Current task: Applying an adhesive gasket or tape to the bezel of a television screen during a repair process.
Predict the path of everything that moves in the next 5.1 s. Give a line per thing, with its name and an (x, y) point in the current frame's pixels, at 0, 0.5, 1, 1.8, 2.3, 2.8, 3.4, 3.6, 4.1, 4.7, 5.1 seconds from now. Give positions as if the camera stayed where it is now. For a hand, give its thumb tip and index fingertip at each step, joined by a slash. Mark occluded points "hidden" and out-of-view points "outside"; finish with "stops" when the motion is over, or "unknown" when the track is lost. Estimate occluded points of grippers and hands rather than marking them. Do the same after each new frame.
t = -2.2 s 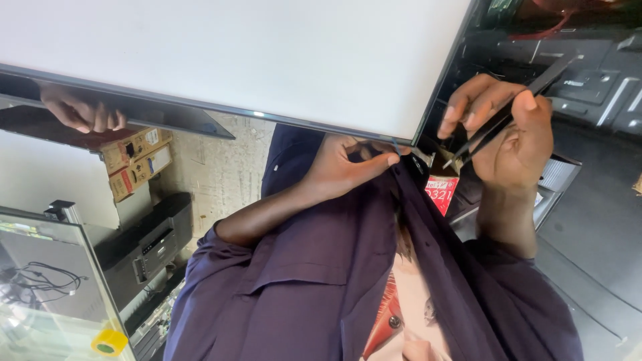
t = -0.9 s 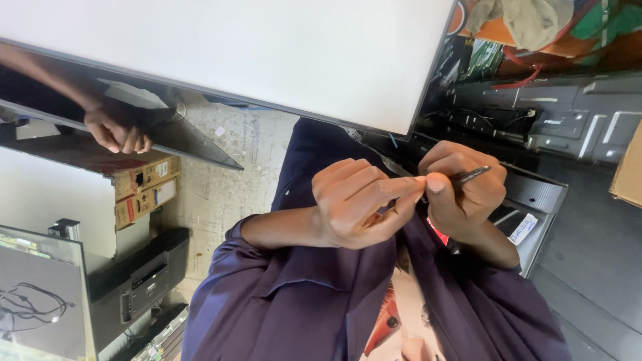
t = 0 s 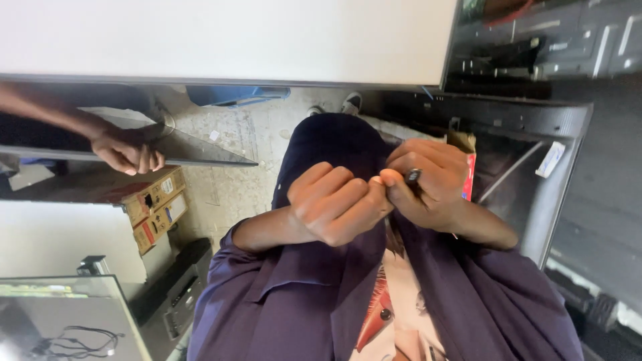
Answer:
black metal tweezers: (412, 178) (362, 229) (513, 152) (450, 44) (441, 48) (442, 52) (437, 51) stops
left hand: (374, 177)/(375, 190) (272, 174)/(278, 177) (354, 149)/(362, 158) (358, 111)/(380, 124) (347, 113)/(370, 129) (345, 112)/(367, 130) stops
right hand: (380, 172)/(392, 180) (345, 228)/(350, 230) (523, 153)/(468, 161) (425, 74)/(440, 79) (408, 91)/(420, 74) (404, 97)/(414, 77) (398, 97)/(412, 78) (399, 97)/(412, 79) (400, 87)/(417, 77) stops

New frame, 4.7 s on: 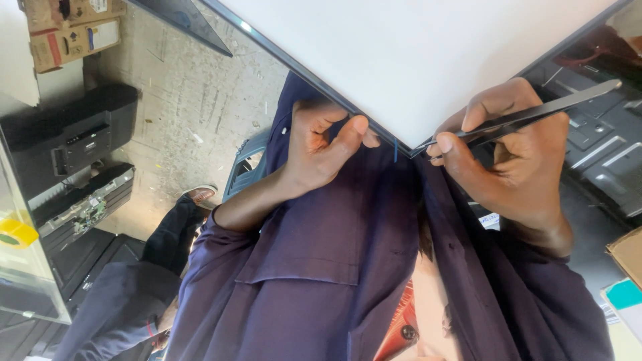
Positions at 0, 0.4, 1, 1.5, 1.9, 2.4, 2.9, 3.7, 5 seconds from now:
black metal tweezers: (516, 119) (514, 120) (513, 120) (511, 123) (511, 120) (511, 120) (513, 119) (513, 124) (502, 123)

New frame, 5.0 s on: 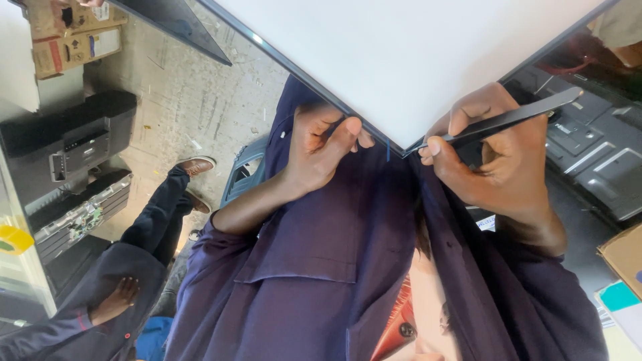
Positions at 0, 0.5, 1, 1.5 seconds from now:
right hand: (429, 137)/(454, 137) (427, 134)/(449, 137) (426, 139)/(440, 143) (428, 138)/(440, 142)

